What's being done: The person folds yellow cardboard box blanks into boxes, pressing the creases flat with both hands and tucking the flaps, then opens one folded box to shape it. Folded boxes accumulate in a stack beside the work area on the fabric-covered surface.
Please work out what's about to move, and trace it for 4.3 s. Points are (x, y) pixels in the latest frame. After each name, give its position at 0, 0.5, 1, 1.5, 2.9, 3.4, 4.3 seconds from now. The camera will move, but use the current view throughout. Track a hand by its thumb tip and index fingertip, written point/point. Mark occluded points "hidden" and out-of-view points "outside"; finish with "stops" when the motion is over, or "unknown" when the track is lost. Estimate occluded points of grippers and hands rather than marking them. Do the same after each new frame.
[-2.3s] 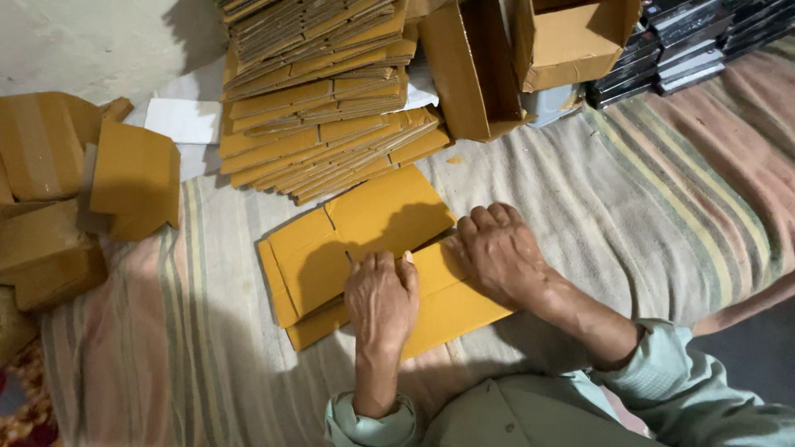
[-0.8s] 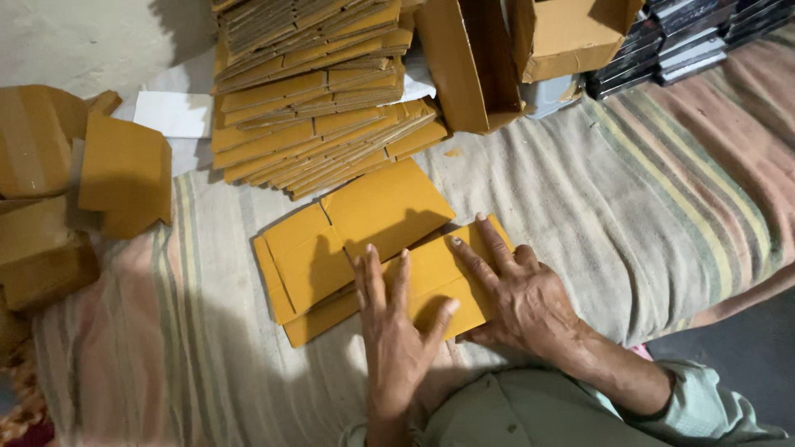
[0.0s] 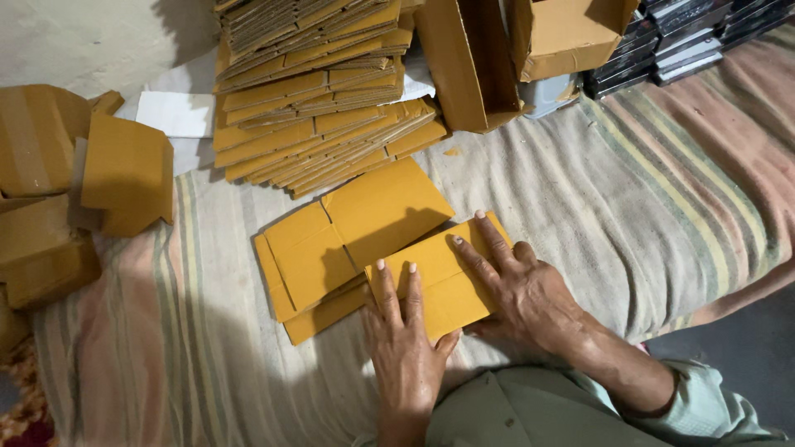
left hand: (456, 331)/(410, 262) (461, 332)/(396, 270) (461, 331)/(396, 267) (458, 337)/(400, 266) (468, 327)/(400, 268) (465, 327)/(402, 269) (461, 348)/(385, 271)
right hand: (481, 325)/(452, 233) (495, 296)/(458, 237) (478, 313)/(463, 240) (475, 321)/(469, 236) (457, 299)/(441, 247) (457, 309)/(437, 250) (412, 320)/(397, 262)

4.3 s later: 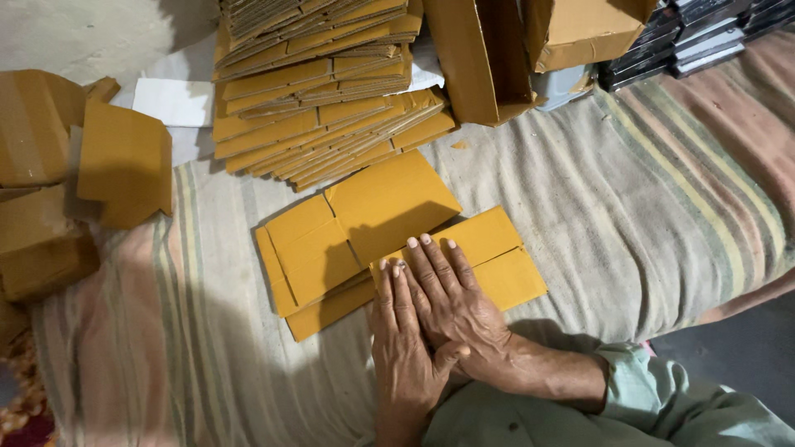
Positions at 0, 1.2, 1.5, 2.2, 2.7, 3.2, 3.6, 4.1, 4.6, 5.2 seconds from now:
left hand: (469, 348)/(391, 267) (466, 322)/(413, 273) (481, 323)/(438, 265) (462, 327)/(419, 257) (441, 288)/(395, 251) (438, 258)/(409, 230) (412, 259)/(393, 234) (391, 274)/(367, 245) (434, 258)/(420, 229) (421, 257)/(412, 239)
right hand: (418, 317)/(403, 259) (467, 330)/(467, 236) (482, 303)/(463, 236) (488, 306)/(468, 241) (471, 285)/(476, 227) (451, 262)/(449, 219) (462, 246)/(465, 202) (479, 237)/(480, 194) (439, 261)/(439, 221) (434, 269)/(424, 232)

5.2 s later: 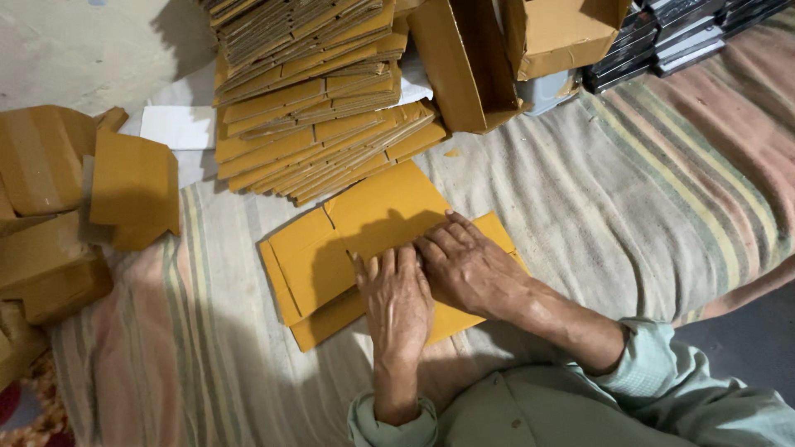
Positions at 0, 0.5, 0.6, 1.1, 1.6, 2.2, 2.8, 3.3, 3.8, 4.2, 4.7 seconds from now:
right hand: (432, 275)/(421, 240) (443, 259)/(449, 233) (452, 257)/(448, 231) (459, 254)/(445, 227) (444, 260)/(445, 231) (438, 268)/(442, 233) (437, 269)/(442, 231) (436, 275)/(441, 234) stops

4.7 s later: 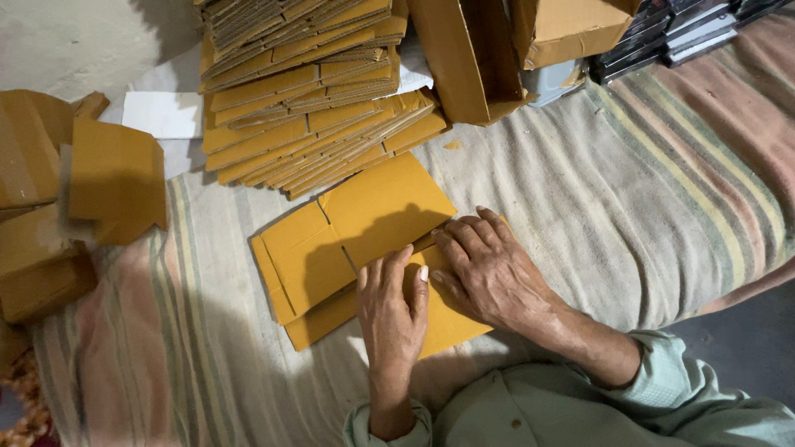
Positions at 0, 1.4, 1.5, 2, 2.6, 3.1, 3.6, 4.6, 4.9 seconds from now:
left hand: (422, 270)/(409, 246) (411, 268)/(406, 247) (413, 266)/(405, 245) (409, 268)/(401, 248) (422, 267)/(398, 252) (412, 261)/(396, 252) (427, 269)/(396, 255) (403, 264)/(394, 253) (417, 267)/(395, 254)
right hand: (436, 274)/(441, 230) (451, 258)/(446, 224) (449, 260)/(447, 225) (444, 264)/(455, 224) (459, 246)/(455, 217) (454, 242)/(454, 217) (445, 259)/(460, 222) (468, 242)/(457, 217) (456, 248)/(462, 222)

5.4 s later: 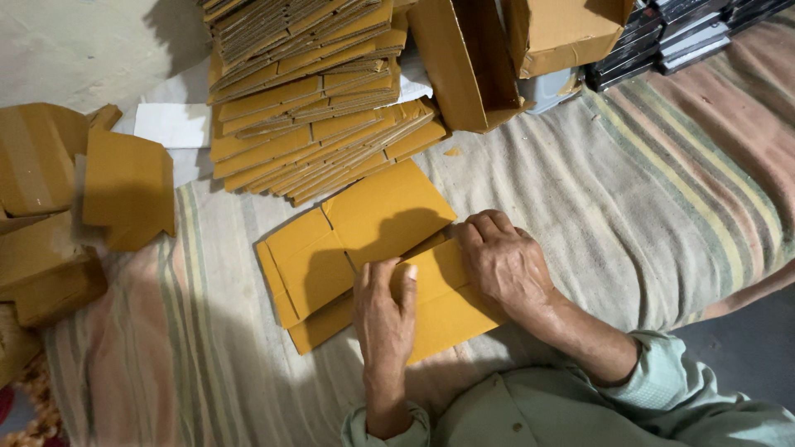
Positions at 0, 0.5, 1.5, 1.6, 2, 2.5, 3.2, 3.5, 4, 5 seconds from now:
left hand: (411, 268)/(396, 258) (413, 269)/(397, 258) (427, 275)/(398, 256) (427, 273)/(397, 255) (422, 273)/(396, 257) (439, 277)/(389, 250) (433, 286)/(401, 252) (433, 283)/(402, 252) (424, 284)/(403, 251) (420, 283)/(401, 252)
right hand: (464, 249)/(463, 225) (457, 250)/(461, 225) (447, 258)/(450, 224) (449, 256)/(450, 225) (448, 279)/(451, 229) (449, 271)/(451, 227) (442, 283)/(453, 228) (443, 282)/(453, 229) (455, 273)/(452, 229) (468, 272)/(457, 228)

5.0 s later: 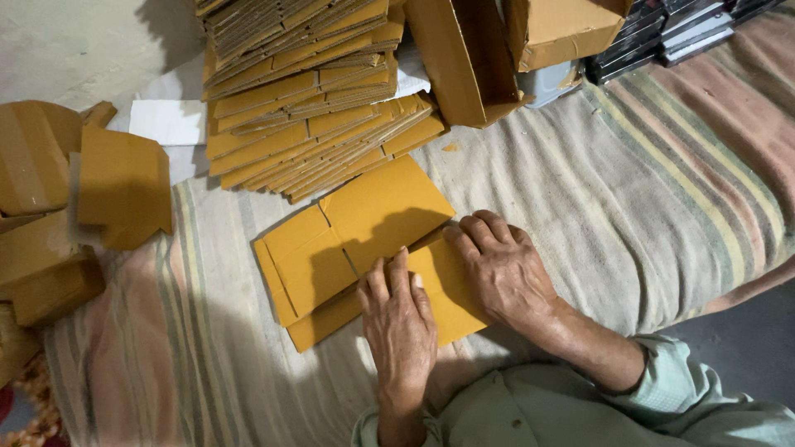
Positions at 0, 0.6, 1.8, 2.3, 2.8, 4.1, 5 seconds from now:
left hand: (419, 281)/(400, 249) (435, 281)/(396, 250) (417, 282)/(396, 252) (415, 284)/(397, 251) (424, 283)/(395, 252) stops
right hand: (467, 268)/(456, 224) (447, 277)/(453, 226) (458, 276)/(451, 233) (460, 267)/(454, 228) (450, 277)/(452, 234) stops

